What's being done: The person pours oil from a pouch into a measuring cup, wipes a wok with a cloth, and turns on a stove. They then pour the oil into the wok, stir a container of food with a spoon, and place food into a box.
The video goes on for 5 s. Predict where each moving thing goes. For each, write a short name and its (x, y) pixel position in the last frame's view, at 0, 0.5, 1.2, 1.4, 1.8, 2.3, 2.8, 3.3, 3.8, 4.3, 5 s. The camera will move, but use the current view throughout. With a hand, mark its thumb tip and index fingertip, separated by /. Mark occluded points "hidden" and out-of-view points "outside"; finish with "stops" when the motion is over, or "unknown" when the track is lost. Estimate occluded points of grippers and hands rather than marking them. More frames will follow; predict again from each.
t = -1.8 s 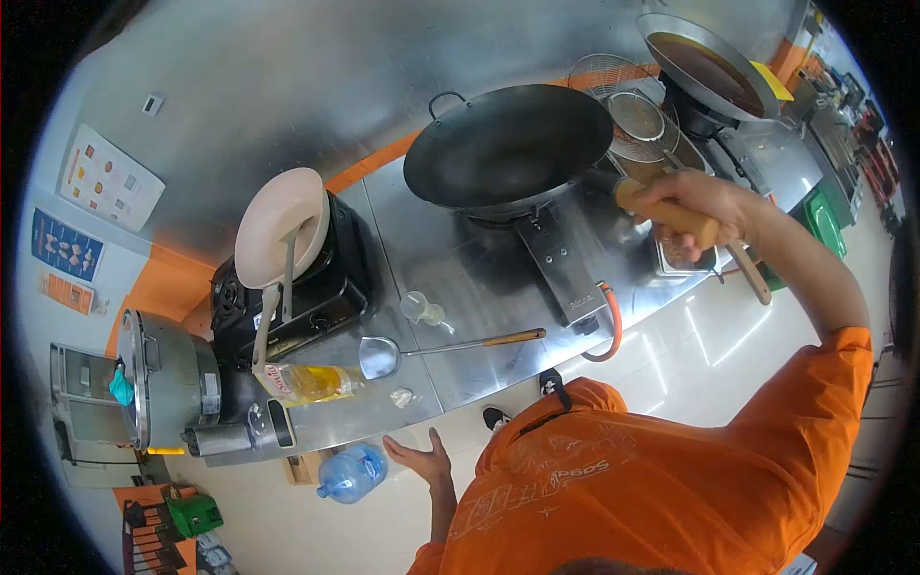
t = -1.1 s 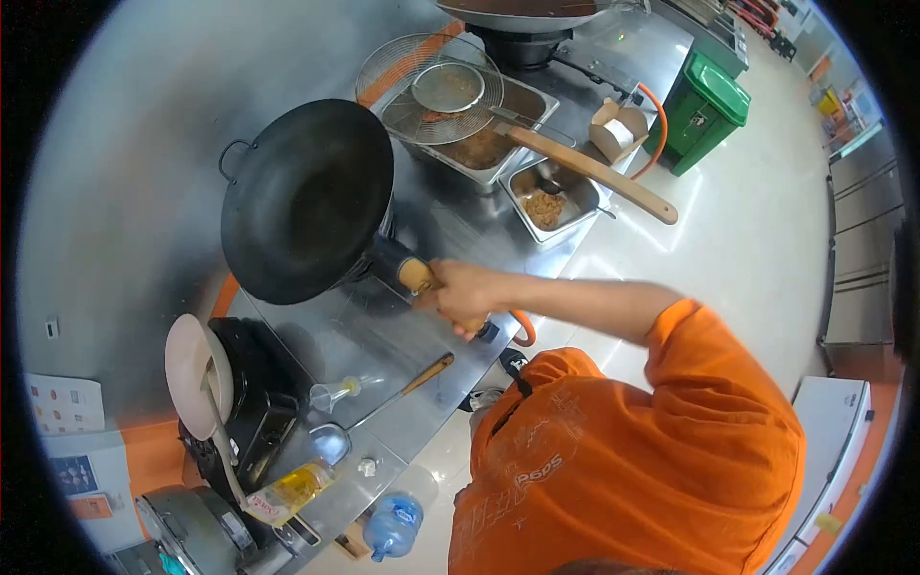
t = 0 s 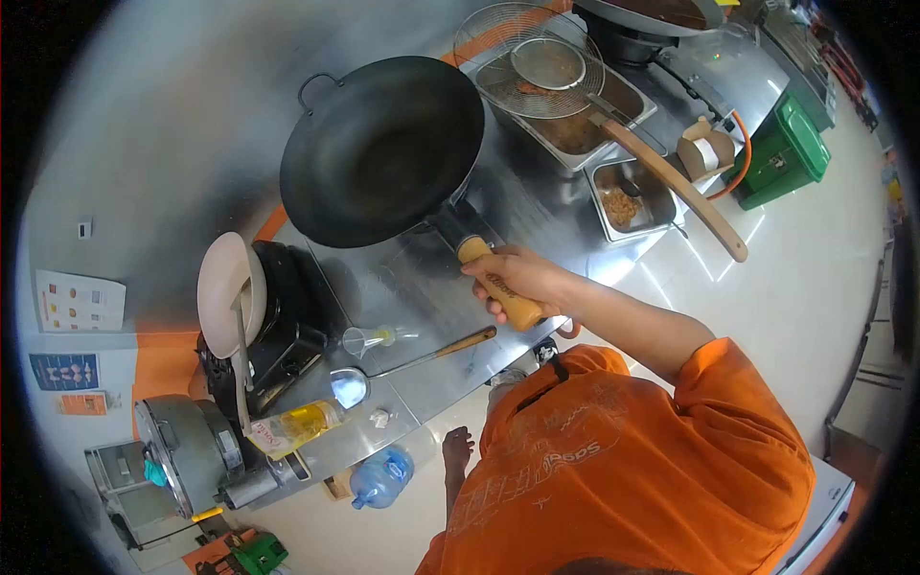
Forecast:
clear plastic measuring cup: (364, 341) (364, 341) (364, 341) (364, 341) (364, 341) (364, 341) (363, 342) (379, 380) (387, 158) (454, 109) (374, 62)
small steel container of brown paste: (632, 198) (632, 198) (604, 224) stops
metal spoon: (643, 198) (643, 198) (619, 215) (612, 221) (612, 221) (612, 221) hidden hidden hidden hidden hidden
left hand: (465, 430)/(465, 429) (496, 386)/(489, 401) (494, 382)/(488, 397) (477, 389)/(475, 405) (461, 414)/(466, 428) (452, 417)/(458, 429) (374, 355)/(337, 359) (364, 409)/(338, 385) (387, 440)/(386, 431) (421, 468)/(427, 471) (436, 483)/(443, 488)
right hand: (471, 267)/(473, 275) (647, 230)/(645, 246) (627, 248)/(622, 257) (605, 276)/(609, 285) (466, 288)/(470, 289) (473, 276)/(472, 281) (519, 339)/(521, 344) (375, 405)/(365, 372) (369, 207)/(346, 163) (461, 123)/(432, 98) (362, 48)/(345, 46)

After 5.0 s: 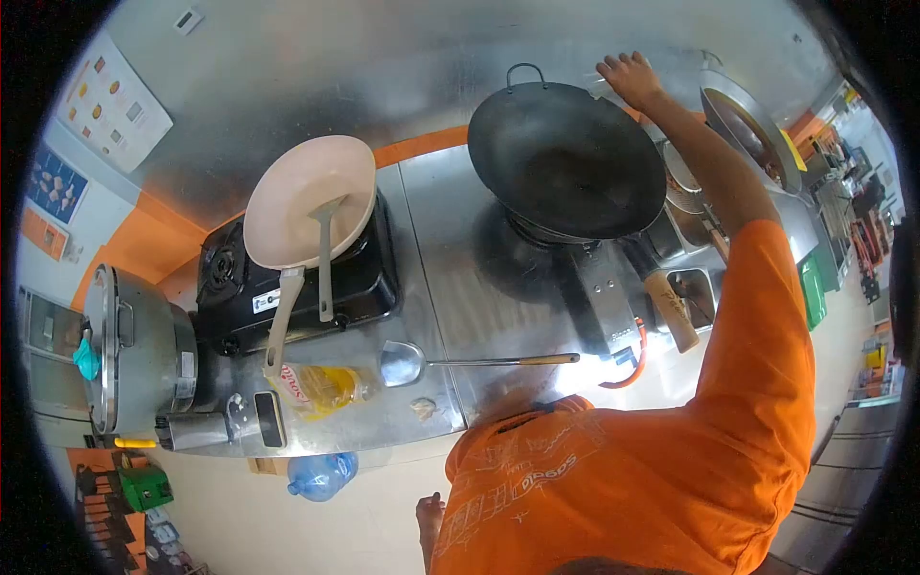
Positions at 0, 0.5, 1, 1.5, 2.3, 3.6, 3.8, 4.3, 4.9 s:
clear plastic measuring cup: (604, 91) (557, 109) (583, 106) (585, 101) (592, 113) (618, 97) (624, 99) (453, 312) (447, 313)
left hand: (439, 495)/(441, 502) (439, 497)/(443, 507) (430, 488)/(431, 501) (428, 489)/(423, 505) (414, 488)/(414, 496) (407, 483)/(404, 485) (402, 472)/(400, 476) (399, 488)/(402, 497) (414, 487)/(410, 491)
right hand: (618, 78)/(606, 65) (578, 99)/(563, 90) (607, 101)/(595, 93) (608, 104)/(595, 92) (623, 116)/(611, 102) (636, 113)/(635, 91) (639, 127)/(661, 116) (445, 324)/(463, 310) (678, 299)/(704, 290)

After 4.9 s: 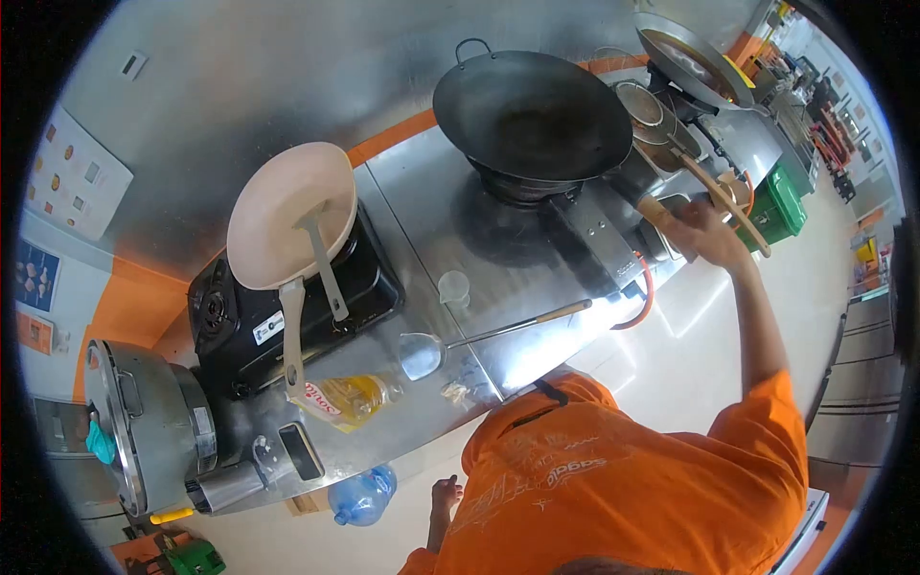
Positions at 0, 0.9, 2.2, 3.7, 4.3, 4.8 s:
left hand: (463, 479)/(459, 485) (502, 481)/(506, 491) (474, 488)/(476, 496) stops
right hand: (674, 212)/(695, 199) (626, 300)/(628, 295) (623, 297)/(626, 293) (623, 295)/(627, 294) (629, 297)/(630, 294) (705, 270)/(695, 274)

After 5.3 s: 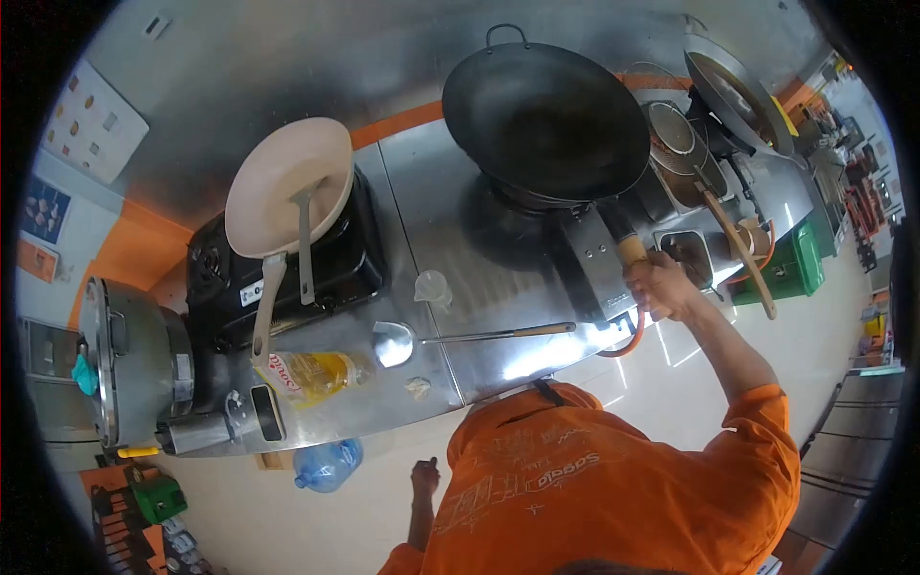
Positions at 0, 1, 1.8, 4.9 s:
black wok with wooden handle: (546, 124) (521, 86) (598, 104) (547, 23)
right hand: (630, 274)/(629, 271) (676, 286)/(672, 282) (746, 203)/(751, 207) (657, 293)/(651, 279)

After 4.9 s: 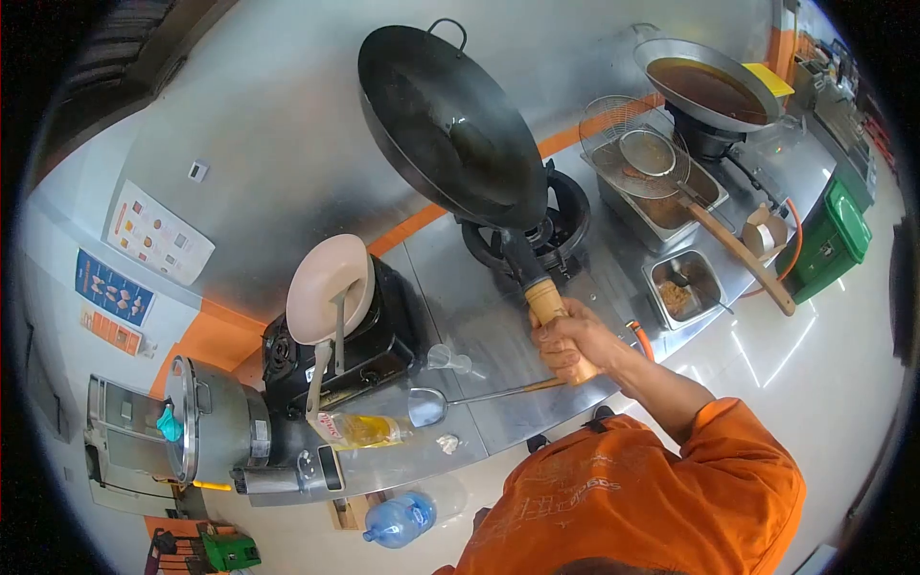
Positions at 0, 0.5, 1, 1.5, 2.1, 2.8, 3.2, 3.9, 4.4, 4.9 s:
black wok with wooden handle: (453, 128) (482, 167) (497, 204) (513, 211) (525, 202) (513, 203) (524, 198) (542, 199) stops
large rectangular steel pan: (655, 187) (655, 187) (655, 187) (655, 187) (655, 187) (655, 187) (655, 187) (655, 187) (681, 173) (682, 182)
large wire skimmer with wooden handle: (634, 147) (634, 147) (634, 147) (634, 147) (634, 147) (634, 147) (634, 147) (634, 147) (656, 143) (671, 164)
right hand: (545, 335)/(541, 324) (590, 313)/(590, 313) (630, 301)/(650, 305) (649, 268)/(652, 273) (614, 223)/(627, 239) (601, 302)/(608, 300) (607, 296)/(604, 314) (728, 206)/(731, 201) (736, 191)/(737, 187) (710, 292)/(712, 292)

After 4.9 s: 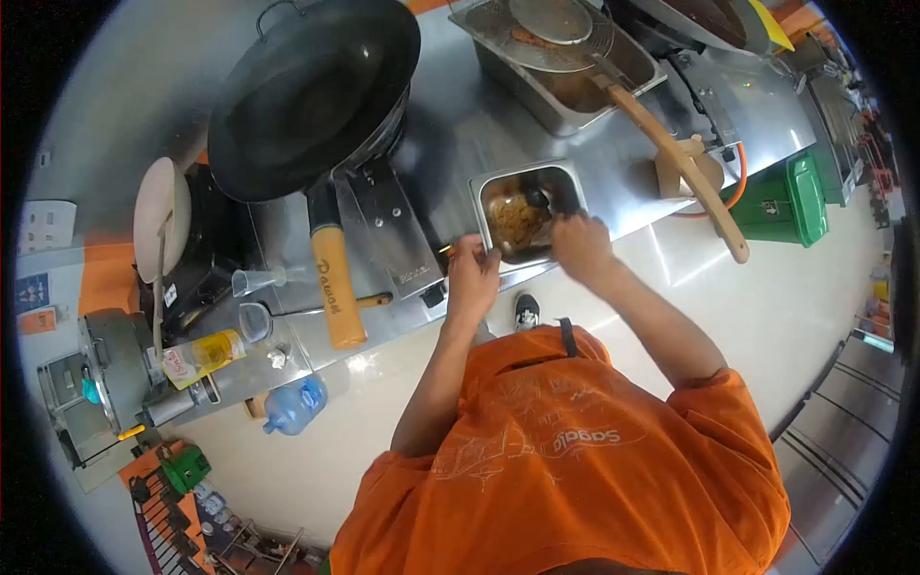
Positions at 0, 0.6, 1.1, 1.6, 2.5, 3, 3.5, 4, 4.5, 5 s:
small steel container of brown paste: (529, 216) (536, 233) (540, 240) (550, 244) (566, 259) (563, 259) (570, 263) (559, 265) (562, 258) (560, 246)
metal spoon: (545, 207) (545, 251) (552, 273) (555, 252) (545, 292) (544, 292) (546, 291) (558, 295) (566, 280) (569, 265)
left hand: (499, 251)/(484, 244) (508, 277)/(494, 270) (512, 279)/(498, 276) (522, 287)/(512, 283) (531, 290)/(525, 285) (525, 286)/(520, 287) (531, 286)/(525, 289) (515, 296)/(509, 295) (519, 287)/(510, 288) (525, 286)/(520, 278)
right hand: (561, 238)/(567, 237) (571, 287)/(562, 264) (578, 292)/(582, 291) (578, 285)/(580, 285) (567, 307)/(560, 304) (581, 313)/(568, 308) (578, 322)/(565, 313) (588, 333)/(584, 327) (597, 325)/(600, 326) (607, 310)/(607, 307)

